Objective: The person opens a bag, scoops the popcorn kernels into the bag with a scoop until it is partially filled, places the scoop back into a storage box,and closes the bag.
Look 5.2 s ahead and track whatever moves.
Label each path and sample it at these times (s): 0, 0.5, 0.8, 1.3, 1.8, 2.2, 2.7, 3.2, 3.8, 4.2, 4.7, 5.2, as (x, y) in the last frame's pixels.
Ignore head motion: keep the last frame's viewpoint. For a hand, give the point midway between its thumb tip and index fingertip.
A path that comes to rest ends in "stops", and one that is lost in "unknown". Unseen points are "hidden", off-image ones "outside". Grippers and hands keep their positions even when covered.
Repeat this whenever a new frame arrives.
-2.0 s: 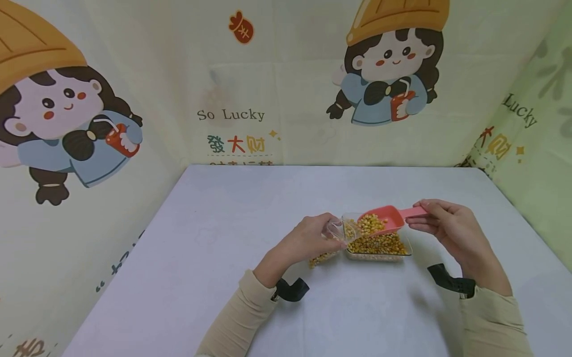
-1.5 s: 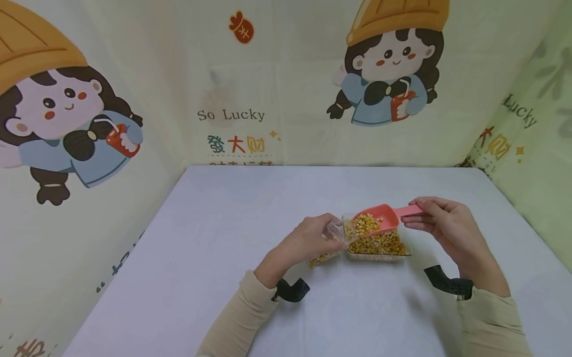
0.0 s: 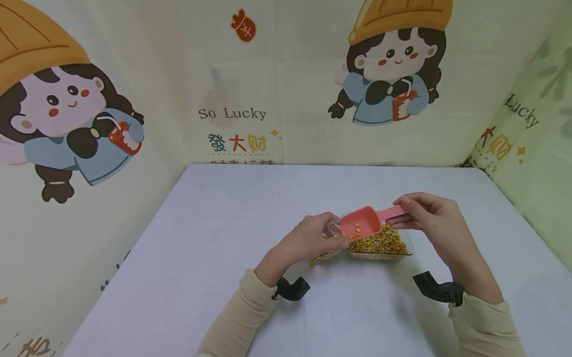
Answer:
pink plastic scoop: (368, 220) (365, 224) (366, 223) (376, 217) (384, 213) (388, 212) (386, 217) (388, 223) (389, 229) (383, 230) (378, 230) (377, 229)
right hand: (399, 204) (396, 207) (398, 207) (412, 201) (422, 199) (425, 199) (421, 202) (419, 207) (412, 211) (406, 213) (402, 213) (400, 213)

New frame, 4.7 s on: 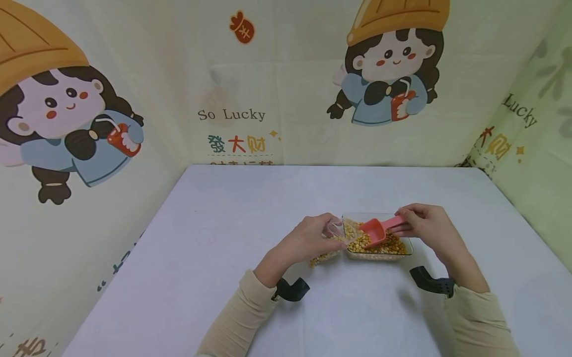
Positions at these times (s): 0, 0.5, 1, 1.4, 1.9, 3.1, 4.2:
right hand: (402, 213) (400, 213) (400, 213) (400, 213) (401, 213) (408, 213) (415, 214)

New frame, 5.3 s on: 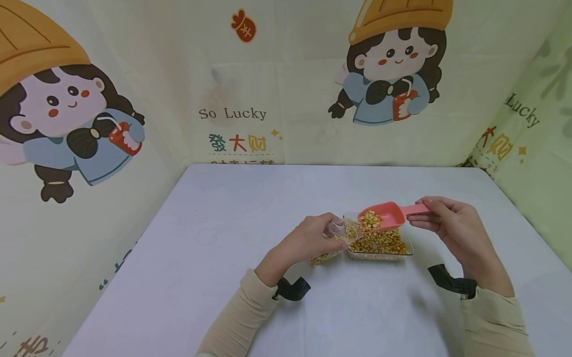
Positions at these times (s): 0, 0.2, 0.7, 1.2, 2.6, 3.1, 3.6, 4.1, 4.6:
pink plastic scoop: (389, 215) (385, 215) (375, 218) (370, 219) (378, 217) (386, 214) (390, 213) (392, 215) (394, 219)
right hand: (423, 202) (420, 202) (409, 203) (402, 203) (415, 199) (423, 199) (425, 199) (429, 201) (429, 203)

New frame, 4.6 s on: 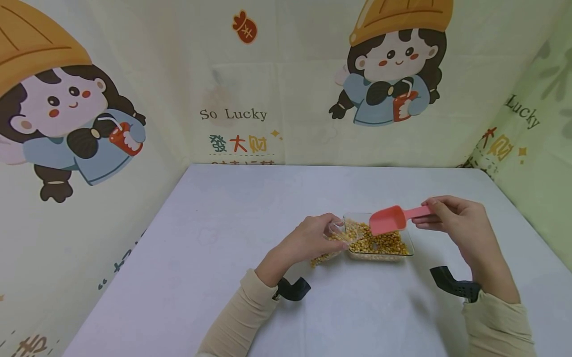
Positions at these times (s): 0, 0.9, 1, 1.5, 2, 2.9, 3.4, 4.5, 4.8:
pink plastic scoop: (394, 219) (400, 222) (400, 222) (397, 224) (392, 226) (379, 230) stops
right hand: (429, 204) (429, 205) (428, 206) (423, 207) (418, 208) (404, 212) (400, 213) (404, 212) (407, 212)

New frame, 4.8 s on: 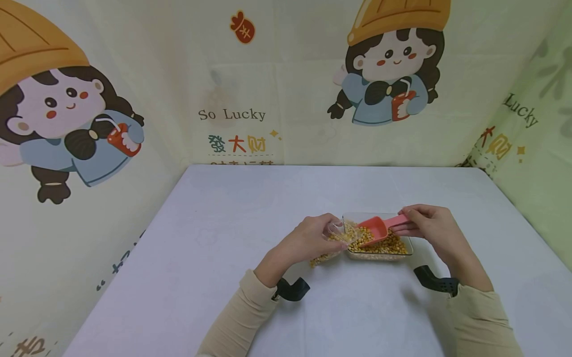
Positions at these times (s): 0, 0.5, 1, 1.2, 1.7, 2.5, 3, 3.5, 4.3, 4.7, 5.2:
pink plastic scoop: (378, 228) (381, 227) (382, 226) (383, 225) (386, 221) (383, 215) (376, 216) (370, 219) (373, 218) (382, 212) (388, 223)
left hand: (346, 239) (345, 238) (345, 239) (345, 239) (346, 239) (345, 239) (345, 239) (346, 240) (346, 238) (343, 234) (333, 223)
right hand: (405, 211) (409, 211) (412, 210) (412, 210) (418, 207) (418, 201) (411, 201) (403, 201) (407, 200) (420, 197) (417, 206)

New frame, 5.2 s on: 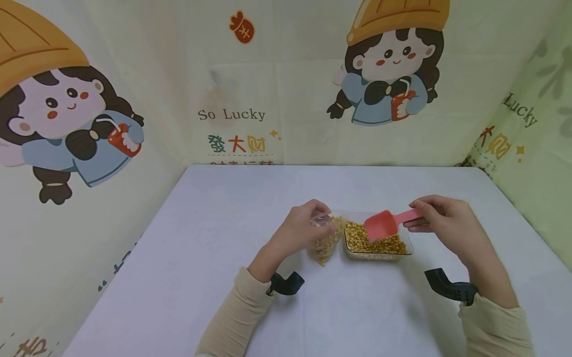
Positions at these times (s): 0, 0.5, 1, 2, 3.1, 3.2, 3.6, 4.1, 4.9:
left hand: (333, 222) (333, 217) (333, 215) (323, 209) (323, 213) (323, 213) (320, 210) (317, 208) (317, 218)
right hand: (416, 206) (414, 215) (418, 220) (416, 205) (356, 226) (351, 231) (345, 243) (345, 235) (354, 216)

